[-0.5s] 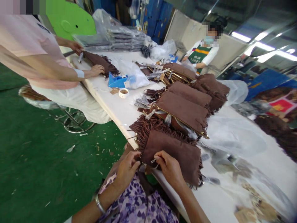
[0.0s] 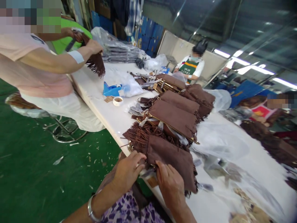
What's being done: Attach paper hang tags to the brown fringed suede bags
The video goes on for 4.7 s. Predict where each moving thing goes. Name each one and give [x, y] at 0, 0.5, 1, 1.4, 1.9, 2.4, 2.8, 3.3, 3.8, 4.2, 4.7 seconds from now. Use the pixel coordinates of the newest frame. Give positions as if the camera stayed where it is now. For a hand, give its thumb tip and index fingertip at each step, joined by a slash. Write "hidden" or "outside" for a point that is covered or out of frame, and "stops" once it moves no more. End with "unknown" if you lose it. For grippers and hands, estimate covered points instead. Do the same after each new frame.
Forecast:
left hand: [144, 164]/[146, 160] [144, 165]/[141, 167] [138, 166]/[136, 170] [136, 164]/[132, 167] [135, 166]/[134, 165] [136, 164]/[136, 165] [133, 168]/[138, 166] [138, 163]/[139, 167] [134, 166]/[139, 166] [135, 166]/[136, 163] [134, 167]/[135, 164]
right hand: [158, 169]/[156, 163] [160, 172]/[155, 169] [158, 176]/[155, 173] [152, 171]/[149, 173] [142, 165]/[139, 168] [138, 167]/[135, 169] [144, 165]/[140, 167] [143, 165]/[140, 168] [143, 164]/[142, 168] stops

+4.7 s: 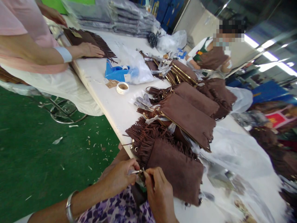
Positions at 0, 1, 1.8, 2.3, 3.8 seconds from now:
kraft paper hang tag: hidden hidden [131, 180] [135, 174] [135, 175]
left hand: [137, 177]/[139, 173] [143, 167]/[141, 174] [140, 156]/[142, 157] [139, 154]/[140, 152] [139, 163]/[133, 167]
right hand: [149, 175]/[146, 178] [147, 174]/[144, 177] [147, 169]/[141, 166] [146, 165]/[143, 167] [131, 189]/[135, 177]

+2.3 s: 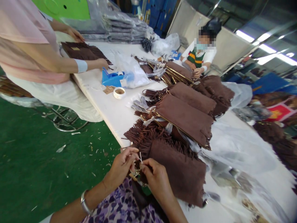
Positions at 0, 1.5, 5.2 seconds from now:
left hand: [136, 156]/[138, 153] [137, 164]/[132, 169] unknown
right hand: [144, 166]/[141, 169] [132, 192]/[135, 180] unknown

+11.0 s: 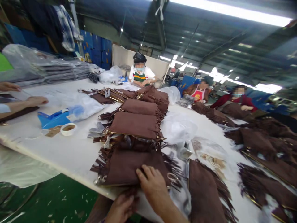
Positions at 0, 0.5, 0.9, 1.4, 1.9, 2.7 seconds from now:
stack of brown fringed suede bags: [135, 167] [131, 170] [126, 184] [124, 153] [135, 123] [150, 175]
left hand: [133, 195]/[134, 190] [133, 177]/[130, 177] unknown
right hand: [146, 180]/[141, 169] [140, 184]/[136, 170] [143, 189]/[138, 178] [147, 167]/[147, 159] [163, 148]/[163, 138] [148, 189]/[149, 187]

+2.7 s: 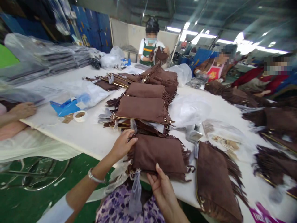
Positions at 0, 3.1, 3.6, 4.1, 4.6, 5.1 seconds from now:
stack of brown fringed suede bags: [159, 155] [155, 150] stops
kraft paper hang tag: hidden [252, 158] [245, 165] [210, 169] [177, 174] [144, 178]
left hand: [137, 139]/[136, 133] [203, 160]/[202, 155] [233, 167]/[225, 167] [177, 163]/[173, 165] [149, 170]/[148, 178] [119, 166]/[122, 164]
right hand: [157, 166]/[158, 165] [257, 154]/[250, 151] [245, 155]/[235, 153] [192, 161]/[191, 162] [152, 175]/[150, 174] [144, 167]/[143, 170]

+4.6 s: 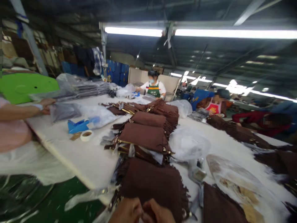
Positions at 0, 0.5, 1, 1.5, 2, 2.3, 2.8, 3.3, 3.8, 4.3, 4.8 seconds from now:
kraft paper hang tag: [172, 218] [134, 217] [121, 207] hidden hidden hidden hidden hidden hidden hidden hidden
left hand: [141, 207]/[139, 220] [110, 195]/[112, 193] [109, 197]/[114, 194] [114, 190]/[113, 199] [114, 193]/[114, 195] [113, 196]/[115, 193] [112, 182]/[115, 193] [115, 191]/[114, 195] [114, 191]/[115, 195] [116, 192]/[116, 200] [114, 192]/[114, 201]
right hand: [144, 216]/[142, 214] [136, 202]/[135, 205] [122, 186]/[122, 188] [122, 189]/[120, 192] [123, 192]/[121, 196] [122, 191]/[119, 196] [120, 191]/[119, 197] [120, 193]/[119, 200] [122, 191]/[119, 197] [121, 194]/[118, 199] [123, 193]/[120, 199]

